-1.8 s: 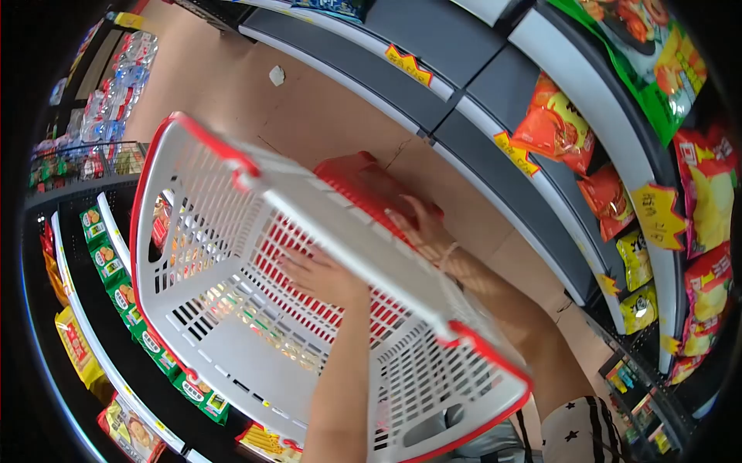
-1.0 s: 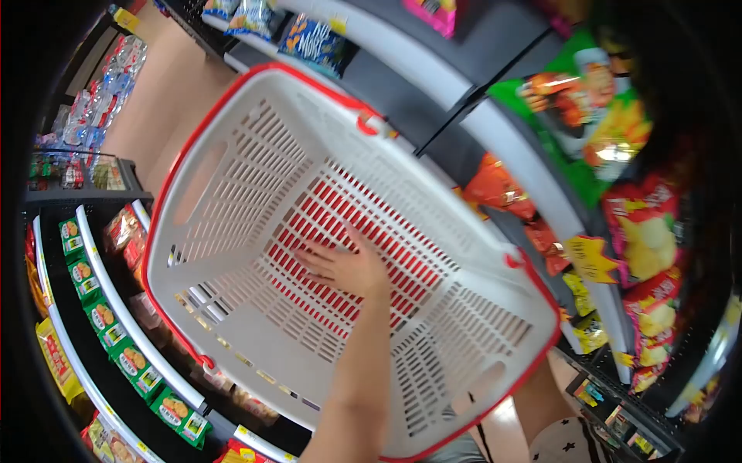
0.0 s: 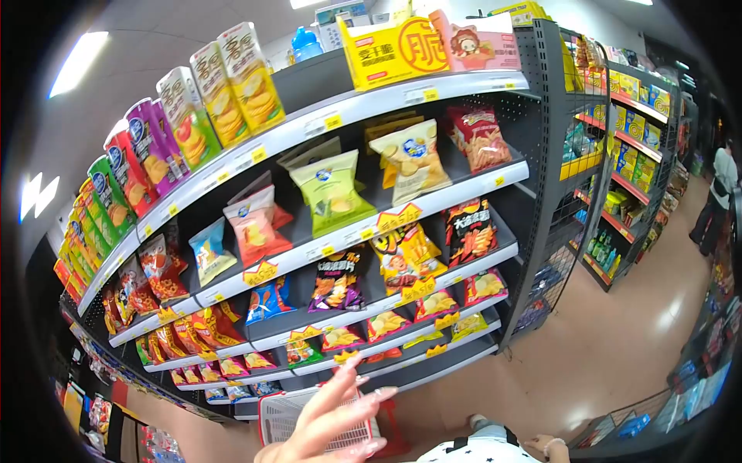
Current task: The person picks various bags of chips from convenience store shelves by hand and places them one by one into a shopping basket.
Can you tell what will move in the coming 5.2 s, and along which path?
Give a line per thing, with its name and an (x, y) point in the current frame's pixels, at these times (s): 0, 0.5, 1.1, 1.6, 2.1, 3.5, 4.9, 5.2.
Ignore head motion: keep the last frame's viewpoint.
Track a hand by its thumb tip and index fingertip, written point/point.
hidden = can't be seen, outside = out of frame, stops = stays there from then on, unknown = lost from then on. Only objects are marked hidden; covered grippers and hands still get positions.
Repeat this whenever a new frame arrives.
red rice cracker bag: (479, 137) (479, 137) (479, 137) (508, 174) (424, 377) (367, 427) hidden hidden
left hand: outside/(371, 437) (540, 326)/(549, 266) (497, 172)/(475, 149) (519, 201)/(484, 185) (420, 390)/(409, 380) (366, 424)/(351, 429) (499, 164)/(486, 144) (484, 147)/(457, 132)
right hand: (524, 444)/(533, 441) (566, 374)/(574, 371) (517, 179)/(524, 159) (531, 217)/(532, 189) (435, 389)/(432, 374) (381, 426)/(391, 423) (490, 136)/(501, 122) (488, 141)/(496, 134)

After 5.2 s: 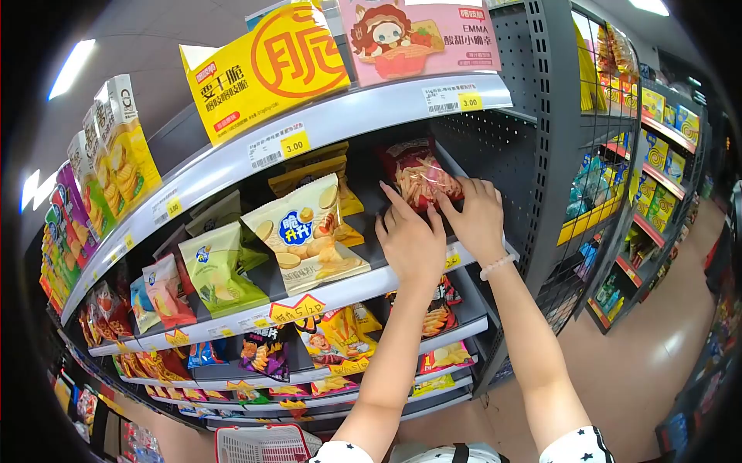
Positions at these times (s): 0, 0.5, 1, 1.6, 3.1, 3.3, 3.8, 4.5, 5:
red rice cracker bag: (421, 174) (462, 210) (302, 461) outside outside stops
cream potato chip bag: (305, 234) (305, 234) hidden hidden (302, 321) (321, 398) outside outside hidden
left hand: (431, 208)/(383, 186) (439, 290)/(386, 249) outside outside (323, 351)/(243, 311) (330, 422)/(295, 394) outside outside (251, 429)/(240, 424)
right hand: (442, 195)/(460, 180) (467, 278)/(491, 264) outside/(315, 457) outside (342, 353)/(370, 288) (347, 423)/(357, 374) outside outside (310, 420)/(310, 415)

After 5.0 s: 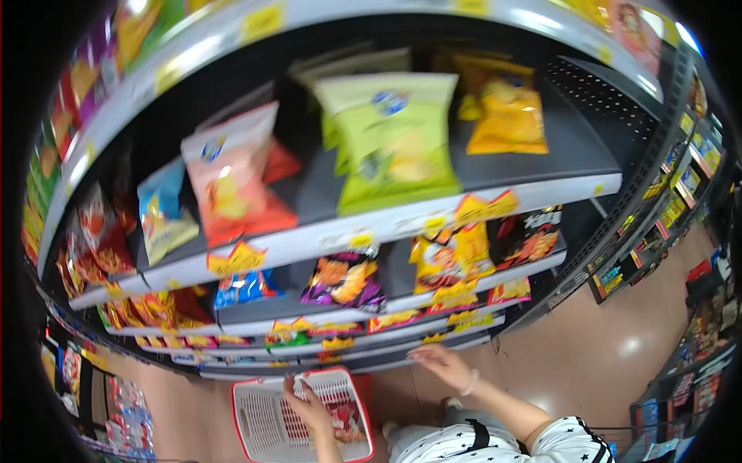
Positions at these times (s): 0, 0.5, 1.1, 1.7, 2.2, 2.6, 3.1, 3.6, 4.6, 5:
yellow potato chip bag: (506, 110) (509, 103) (556, 230) (303, 430) (323, 427) (311, 416) stops
yellow potato chip bag: hidden hidden (493, 90) (493, 90) (493, 90) (493, 90) (493, 90) (512, 113) (306, 435) (318, 431)
left hand: (306, 385)/(289, 379) (540, 132)/(517, 96) (550, 273)/(517, 224) (296, 433)/(291, 428) (322, 426)/(307, 426) (294, 415)/(271, 416) (548, 144)/(533, 108) (527, 112)/(491, 100) (297, 435)/(293, 436) (318, 432)/(303, 434)
right hand: (419, 360)/(414, 354) (543, 133)/(563, 109) (564, 274)/(570, 224) (310, 433)/(318, 410) (327, 429)/(334, 423) (379, 379)/(372, 372) (540, 130)/(554, 103) (534, 132)/(543, 108) (319, 449)/(321, 438) (325, 434)/(341, 431)

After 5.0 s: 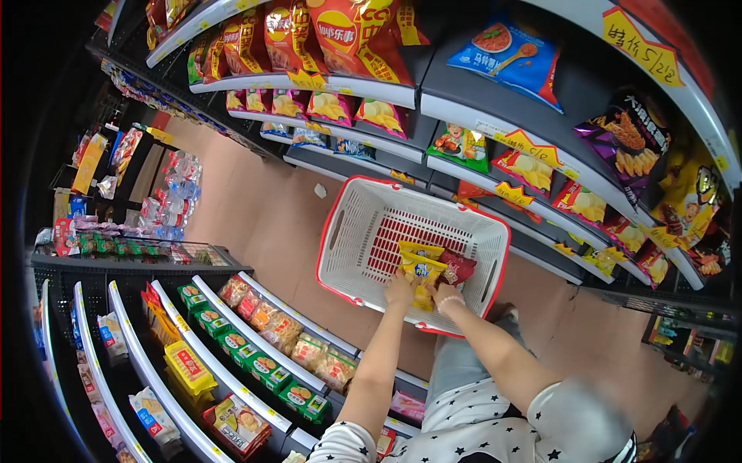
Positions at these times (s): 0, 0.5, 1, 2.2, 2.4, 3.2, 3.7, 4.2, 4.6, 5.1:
yellow potato chip bag: hidden hidden hidden hidden (600, 280) (412, 293) (414, 291) stops
left hand: (419, 279)/(398, 272) (473, 321)/(462, 306) unknown
right hand: (427, 285)/(440, 288) (577, 285)/(561, 288) unknown

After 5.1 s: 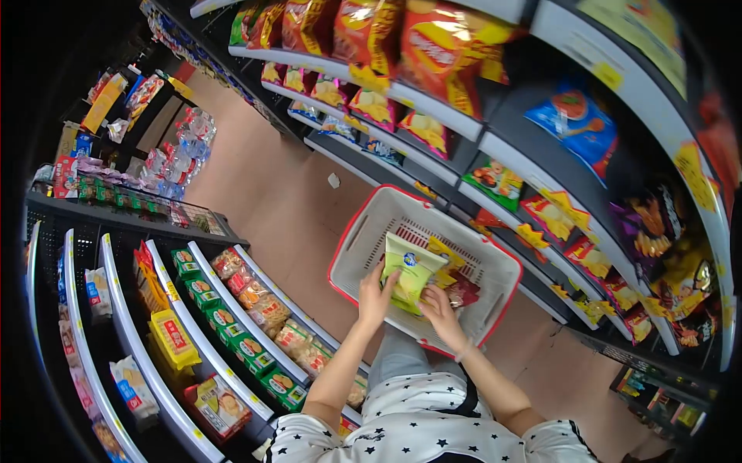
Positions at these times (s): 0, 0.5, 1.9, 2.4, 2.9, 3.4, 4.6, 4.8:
light green potato chip bag: (409, 272) (390, 264) hidden (396, 257) (396, 257) hidden hidden hidden
light green potato chip bag: hidden hidden hidden hidden (429, 286) (379, 256) hidden hidden
left hand: (397, 274)/(387, 262) (381, 270)/(369, 265) unknown
right hand: (420, 306)/(428, 285) (381, 274)/(389, 276) unknown

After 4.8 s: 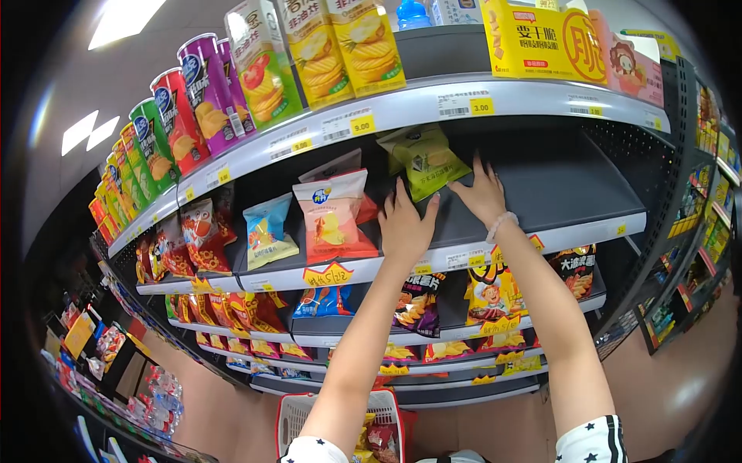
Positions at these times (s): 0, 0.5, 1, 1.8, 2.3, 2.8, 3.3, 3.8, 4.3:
light green potato chip bag: (427, 161) (432, 179) (418, 368) (311, 444) stops
light green potato chip bag: hidden (403, 141) (403, 141) (403, 141) (403, 141) (403, 141) (406, 148) (416, 153) (397, 381)
left hand: (437, 201)/(396, 181) (435, 199)/(400, 186) (404, 391)/(364, 345) (308, 449)/(301, 444) (316, 462)/(307, 458) (399, 291)/(396, 273) (421, 202)/(401, 187) (413, 190)/(372, 172) (373, 426)/(357, 378)
right hand: (451, 185)/(480, 151) (456, 166)/(468, 179) (428, 384)/(443, 351) (309, 448)/(320, 443) (323, 448)/(329, 431) (440, 328)/(439, 314) (425, 141)/(445, 131) (427, 158)/(444, 157) (431, 406)/(423, 392)

